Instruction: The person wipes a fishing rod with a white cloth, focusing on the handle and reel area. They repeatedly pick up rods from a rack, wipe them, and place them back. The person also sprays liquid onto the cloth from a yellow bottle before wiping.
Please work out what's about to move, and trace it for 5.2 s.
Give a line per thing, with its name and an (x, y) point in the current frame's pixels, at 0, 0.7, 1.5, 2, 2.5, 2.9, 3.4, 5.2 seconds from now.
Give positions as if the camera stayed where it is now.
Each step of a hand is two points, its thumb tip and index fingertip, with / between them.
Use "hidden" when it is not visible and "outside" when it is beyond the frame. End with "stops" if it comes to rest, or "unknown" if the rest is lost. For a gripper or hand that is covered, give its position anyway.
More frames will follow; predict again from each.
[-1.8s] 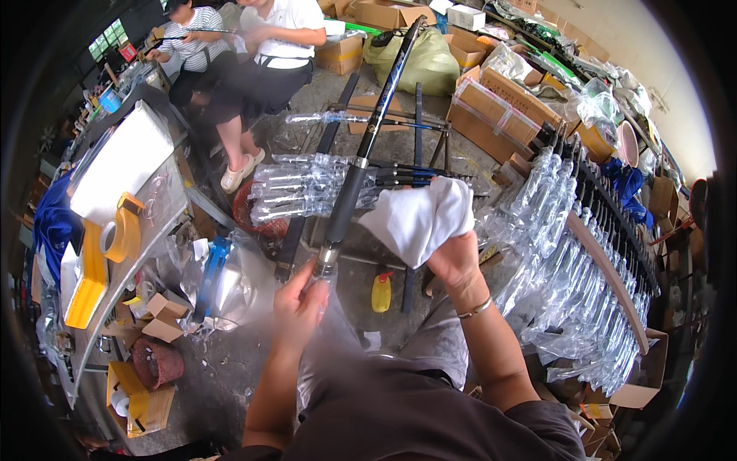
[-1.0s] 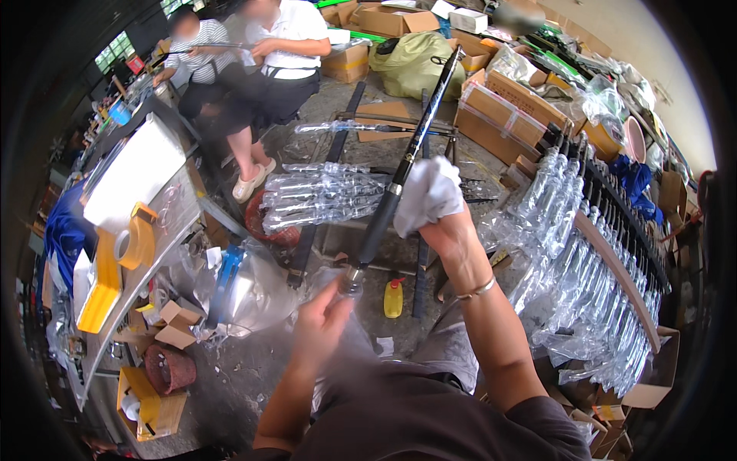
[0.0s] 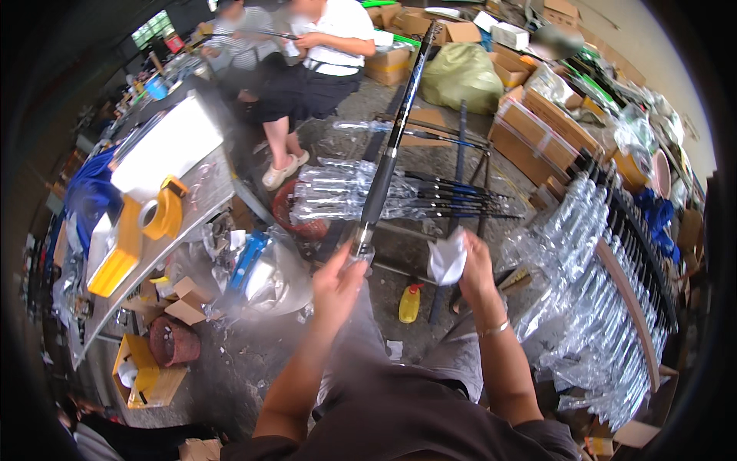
black and blue fishing rod with plastic-wrapped handle: (380, 184) (365, 146) (399, 168) (420, 177) (406, 175) (417, 172) (418, 176) (620, 226)
white cloth: (447, 257) (448, 267) (392, 231) (392, 220) (419, 210) (412, 263) (420, 253) hidden
left hand: (363, 264)/(356, 238) (371, 222)/(356, 200) (384, 250)/(371, 225) (377, 251)/(365, 223) (380, 257)/(370, 226) (384, 262)/(382, 236) (368, 261)/(402, 255) (412, 253)/(395, 213)
right hand: (459, 234)/(449, 243) (449, 258)/(451, 247) (411, 239)/(396, 228) (414, 237)/(402, 224) (429, 229)/(415, 208) (428, 248)/(409, 233) (433, 249)/(415, 241) (575, 294)/(584, 285)

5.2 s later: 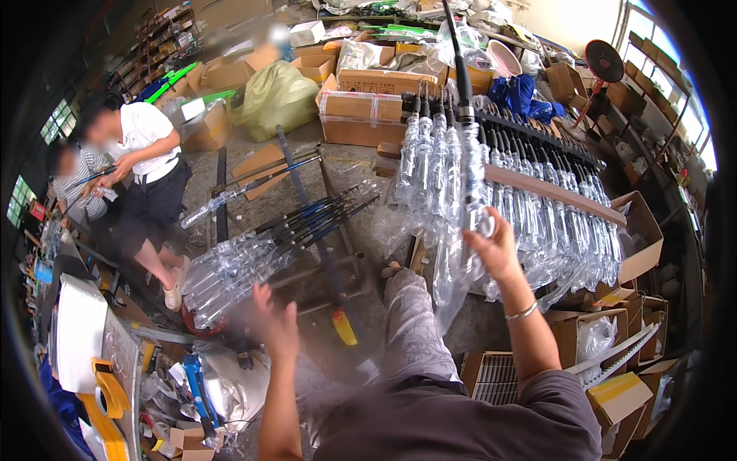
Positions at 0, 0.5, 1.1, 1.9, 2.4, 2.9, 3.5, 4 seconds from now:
black and blue fishing rod with plastic-wrapped handle: (470, 144) (474, 160) (470, 162) (466, 167) (466, 167) hidden hidden hidden
white cloth: hidden hidden hidden (502, 225) (387, 326) (388, 329) (392, 327) (406, 321)
black and blue fishing rod with plastic-wrapped handle: hidden hidden hidden hidden (269, 225) (269, 225) (269, 236) (227, 196)
left hand: (293, 304)/(256, 281) (285, 356)/(260, 342) (294, 363)/(274, 349) (297, 361)/(280, 350) (298, 358)/(282, 347) (260, 269)/(252, 257) (258, 244)/(261, 239) (218, 214)/(214, 206)
right hand: (465, 235)/(470, 219) (471, 186)/(473, 183) (465, 185)/(469, 185) (494, 194)/(496, 189) (388, 315)/(382, 309) (394, 310)/(376, 323) (401, 328)/(384, 326) (405, 313)/(396, 321)

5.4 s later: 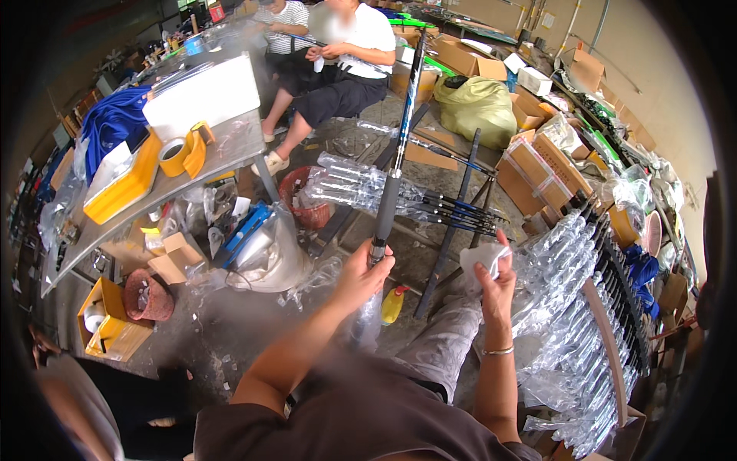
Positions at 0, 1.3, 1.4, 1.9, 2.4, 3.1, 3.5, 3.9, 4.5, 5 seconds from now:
white cloth: (483, 260) (425, 186) (436, 168) (431, 189) (430, 196) (464, 173) (446, 196) (466, 176) (447, 200) (456, 197)
black and blue fishing rod with plastic-wrapped handle: (389, 202) (434, 158) (433, 163) (444, 163) (447, 162) (450, 176) (455, 165) (456, 166) (460, 171) (466, 177)
left hand: (390, 260)/(388, 254) (406, 223)/(397, 205) (405, 224)/(396, 206) (413, 226)/(404, 208) (418, 226)/(410, 211) (415, 227)/(426, 234) (407, 215)/(425, 249) (403, 211)/(425, 252) (408, 221)/(427, 258) (417, 223)/(430, 251)
right hand: (477, 267)/(477, 257) (434, 187)/(428, 169) (443, 174)/(438, 153) (446, 189)/(439, 169) (442, 198)/(436, 179) (452, 190)/(451, 172) (450, 192)/(448, 172) (448, 189)/(451, 168) (449, 206)/(450, 184) (452, 210)/(451, 191)

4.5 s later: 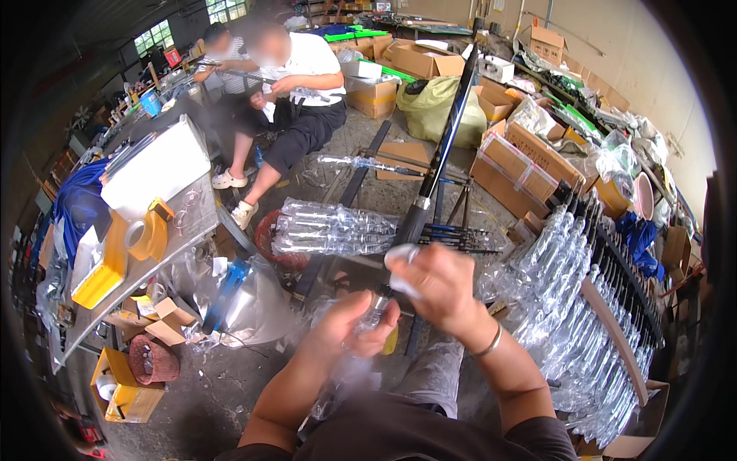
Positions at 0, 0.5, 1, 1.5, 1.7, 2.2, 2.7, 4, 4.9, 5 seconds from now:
white cloth: (402, 267) (411, 260) (423, 271) (406, 283) (403, 282) (403, 277) (420, 274) (429, 302) (402, 268) (397, 273)
black and blue fishing rod with plastic-wrapped handle: (412, 228) (422, 232) (357, 217) (359, 195) (342, 194) (371, 218) (382, 215) (397, 232) (411, 234) (406, 236)
left hand: (363, 294)/(392, 328) (374, 293)/(396, 316) (342, 271)/(364, 283) (378, 260)/(372, 256) (367, 254)/(360, 250) (390, 280)/(378, 264) (394, 287)/(388, 271) (401, 298)/(392, 281) (392, 298)/(393, 292) (390, 298)/(390, 291)
right hand: (407, 269)/(400, 253) (410, 272)/(404, 258) (449, 244)/(417, 236) (460, 240)/(403, 248) (477, 240)/(405, 246) (469, 246)/(405, 244) (421, 293)/(442, 246) (449, 263)/(443, 271) (408, 284)/(393, 265) (410, 284)/(394, 265)

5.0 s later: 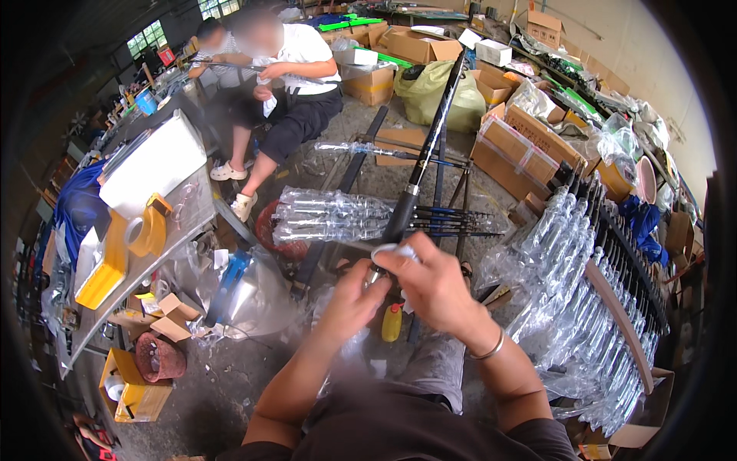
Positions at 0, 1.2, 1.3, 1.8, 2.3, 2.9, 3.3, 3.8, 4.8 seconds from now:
white cloth: (391, 254) (389, 270) (421, 246) (417, 219) (402, 249) (408, 238) (380, 270) (414, 241) (445, 240)
black and blue fishing rod with plastic-wrapped handle: (401, 217) (392, 212) (395, 220) (408, 218) (410, 222) (419, 221) (414, 224) (411, 227) (416, 236)
left hand: (387, 281)/(387, 273) (371, 278)/(390, 275) (375, 282)/(390, 280) (377, 284)/(385, 271) (384, 282)/(373, 262) (372, 276)/(361, 249) (381, 279)/(371, 253) (385, 287)/(376, 262) (378, 281)/(411, 289)
right hand: (405, 266)/(387, 246) (406, 277)/(383, 259) (427, 248)/(408, 223) (421, 250)/(400, 227) (418, 268)/(396, 243) (405, 264)/(393, 231) (402, 277)/(383, 254) (407, 273)/(393, 251) (430, 252)/(421, 231)

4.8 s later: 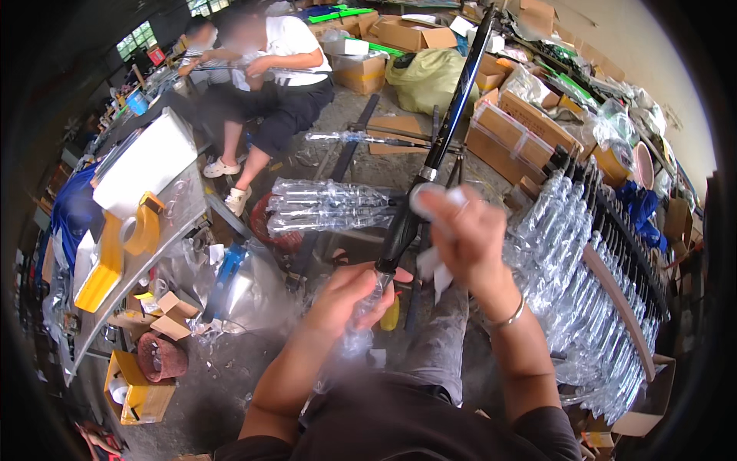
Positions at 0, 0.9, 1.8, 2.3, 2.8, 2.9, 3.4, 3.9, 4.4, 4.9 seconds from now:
white cloth: (435, 225) (425, 230) (464, 236) (461, 236) (457, 240) (479, 216) (457, 260) (454, 263) (407, 272) (389, 253)
black and blue fishing rod with plastic-wrapped handle: (407, 221) (415, 217) (410, 229) (425, 246) (425, 252) (428, 261) (410, 236) (410, 233) (412, 214) (407, 212)
left hand: (369, 268)/(403, 276) (367, 272)/(401, 297) (376, 292)/(374, 279) (381, 305)/(398, 317) (382, 307)/(398, 322) (384, 308)/(398, 323) (365, 287)/(355, 270) (359, 277)/(349, 261) (367, 269)/(356, 250) (379, 281)/(364, 260)
right hand: (421, 238)/(410, 215) (434, 239)/(417, 219) (461, 202)/(450, 172) (472, 205)/(456, 187) (460, 211)/(449, 197) (480, 188)/(473, 169) (469, 208)/(455, 188) (453, 208)/(444, 188) (413, 254)/(403, 216) (409, 257)/(389, 237)

